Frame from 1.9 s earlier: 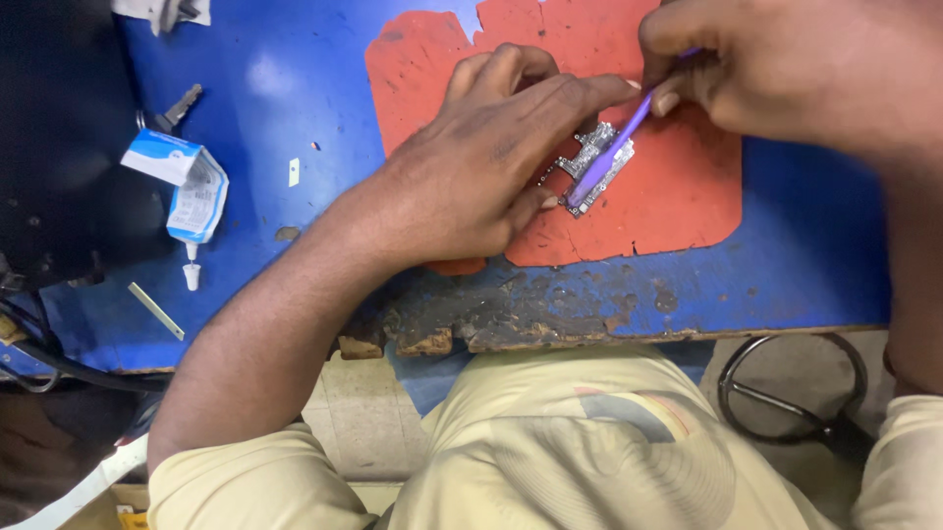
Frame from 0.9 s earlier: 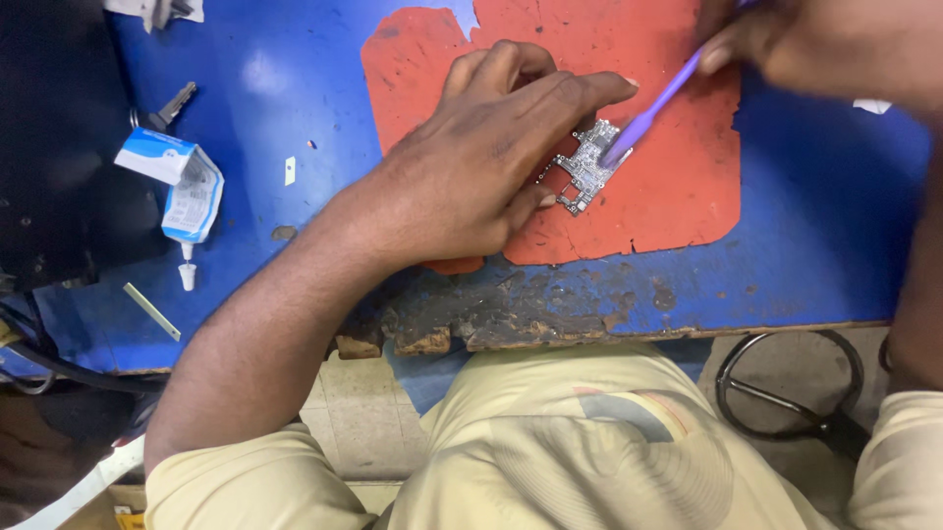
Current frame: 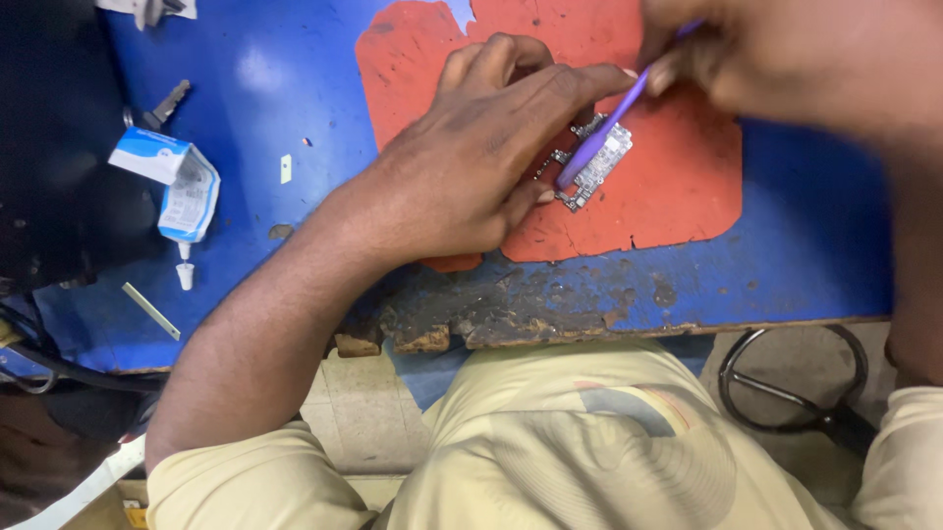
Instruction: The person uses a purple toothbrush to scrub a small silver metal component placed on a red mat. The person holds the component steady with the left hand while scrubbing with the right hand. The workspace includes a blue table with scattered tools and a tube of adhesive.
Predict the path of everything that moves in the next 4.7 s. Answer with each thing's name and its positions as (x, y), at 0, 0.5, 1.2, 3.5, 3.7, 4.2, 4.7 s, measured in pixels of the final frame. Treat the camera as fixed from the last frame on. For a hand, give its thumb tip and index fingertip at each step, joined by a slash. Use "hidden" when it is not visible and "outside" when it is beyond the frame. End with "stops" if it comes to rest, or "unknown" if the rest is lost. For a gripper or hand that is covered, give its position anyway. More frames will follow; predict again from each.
purple toothbrush: (625, 106) (645, 75) (653, 72) hidden (628, 121) (666, 89) (625, 128)
right hand: (699, 50)/(675, 60) (680, 20)/(663, 25) (687, 17)/(667, 23) unknown

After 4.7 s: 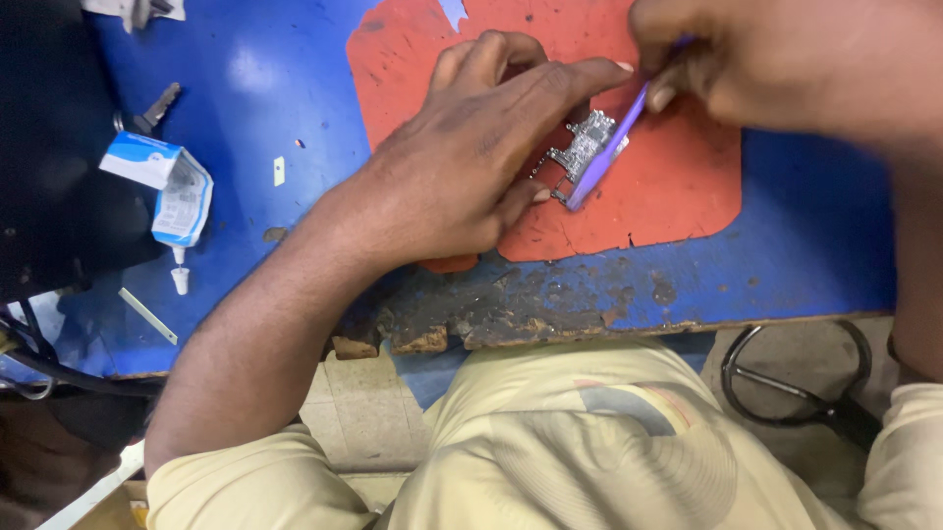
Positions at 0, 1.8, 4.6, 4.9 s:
purple toothbrush: (626, 124) hidden (643, 70) (654, 71)

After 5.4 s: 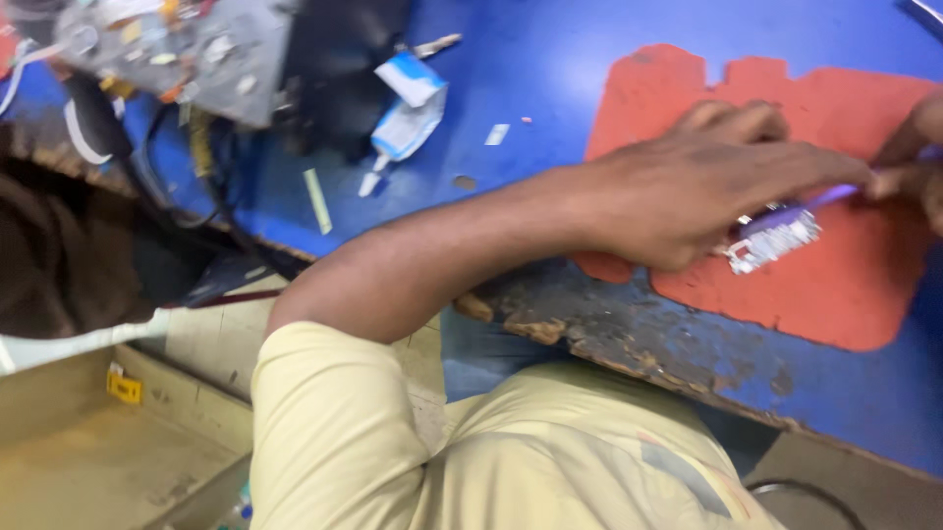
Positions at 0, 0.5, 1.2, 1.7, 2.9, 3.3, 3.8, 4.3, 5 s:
purple toothbrush: (828, 197) (838, 200) (840, 190) (775, 177) (831, 184) (826, 182) (780, 206) (807, 186) (820, 192)
small silver circuit board: (772, 238) (774, 227) (753, 235) (747, 216) stops
left hand: (723, 230)/(873, 180) (724, 226)/(868, 169) (696, 232)/(831, 165) (687, 229)/(800, 153) (687, 237)/(803, 162) (693, 235)/(808, 159) (687, 233)/(807, 159) (697, 231)/(815, 157) (692, 228)/(812, 159)
right hand: (746, 95)/(737, 84) (734, 98)/(728, 84) (767, 141)/(768, 125) (862, 149)/(849, 140) (879, 168)/(866, 153) (878, 174)/(870, 161) (863, 188)/(856, 171) (880, 178)/(856, 166) (867, 155)/(848, 153)

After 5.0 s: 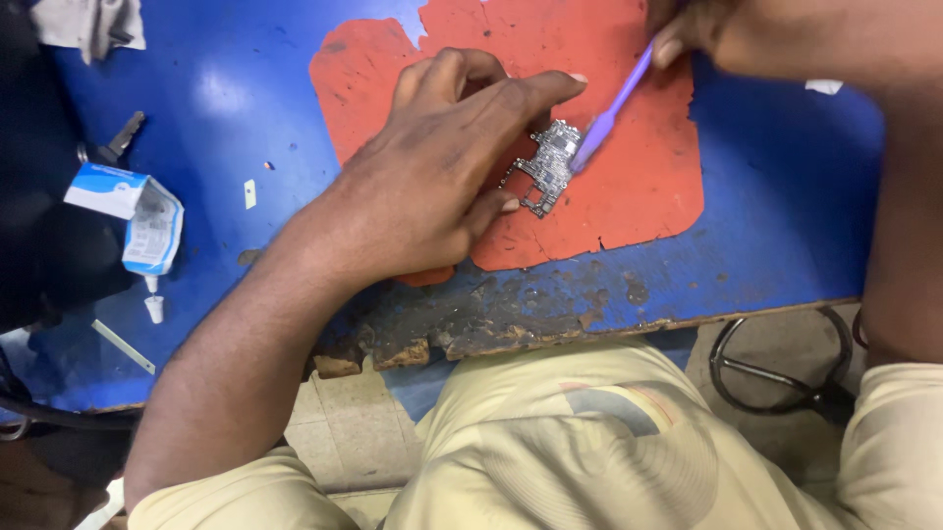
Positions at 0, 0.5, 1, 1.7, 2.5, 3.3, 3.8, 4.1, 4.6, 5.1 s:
purple toothbrush: (626, 90) (578, 125) (579, 112) (580, 94) (562, 121) (587, 95) (583, 97) (591, 81) (573, 118) (604, 76)
right hand: (649, 33)/(631, 39) (654, 62)/(636, 65) unknown

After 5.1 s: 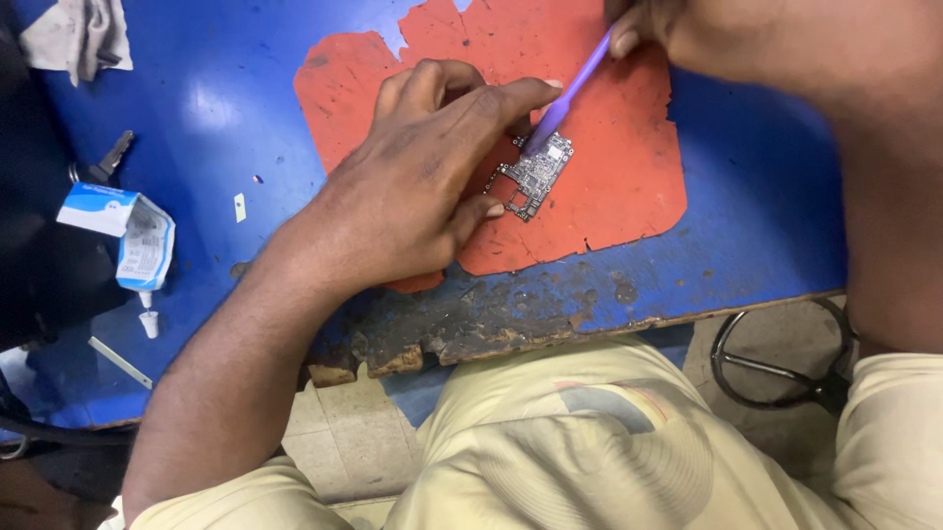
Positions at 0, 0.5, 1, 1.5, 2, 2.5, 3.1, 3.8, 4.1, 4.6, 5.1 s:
purple toothbrush: (582, 78) (552, 139) (557, 136) (562, 133) (591, 105) (573, 98) (572, 79) (577, 64) (575, 68) (541, 128) (572, 83)
left hand: (488, 209)/(541, 89) (493, 208)/(541, 92) (491, 206)/(540, 94) (493, 207)/(543, 89) (496, 210)/(542, 93) (499, 219)/(544, 94) (498, 212)/(544, 80) (493, 213)/(548, 67) stops
right hand: (628, 37)/(600, 42) (647, 70)/(616, 74) unknown

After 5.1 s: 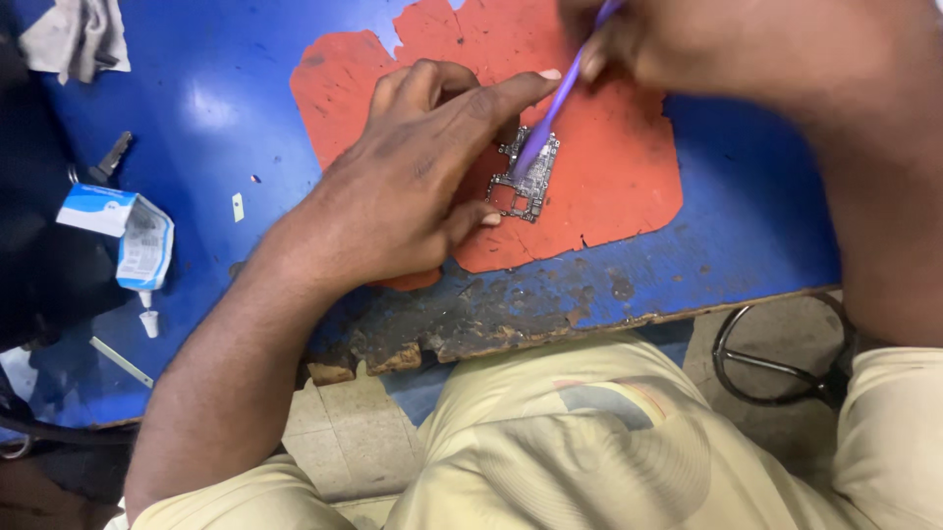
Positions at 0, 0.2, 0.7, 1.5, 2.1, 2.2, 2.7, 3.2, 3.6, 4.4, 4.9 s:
purple toothbrush: (563, 91) (539, 123) (549, 103) (565, 92) (567, 119) (562, 112) (554, 134) (569, 91) (547, 103) (536, 121) (557, 75)
left hand: (491, 217)/(541, 80) (483, 223)/(538, 83) (488, 224)/(537, 87) (485, 224)/(533, 94) (483, 218)/(533, 91) (480, 223)/(532, 94) (483, 223)/(532, 98) (473, 217)/(530, 91) (482, 219)/(532, 87) (476, 223)/(532, 81) (479, 211)/(530, 76)
right hand: (616, 69)/(583, 59) (605, 63)/(580, 51) (607, 70)/(578, 65) (612, 72)/(587, 76) (598, 62)/(586, 70) (618, 74)/(598, 70) (607, 48)/(587, 60) (605, 54)/(582, 60) (612, 63)/(580, 63) (609, 71)/(593, 53) (602, 67)/(580, 65)

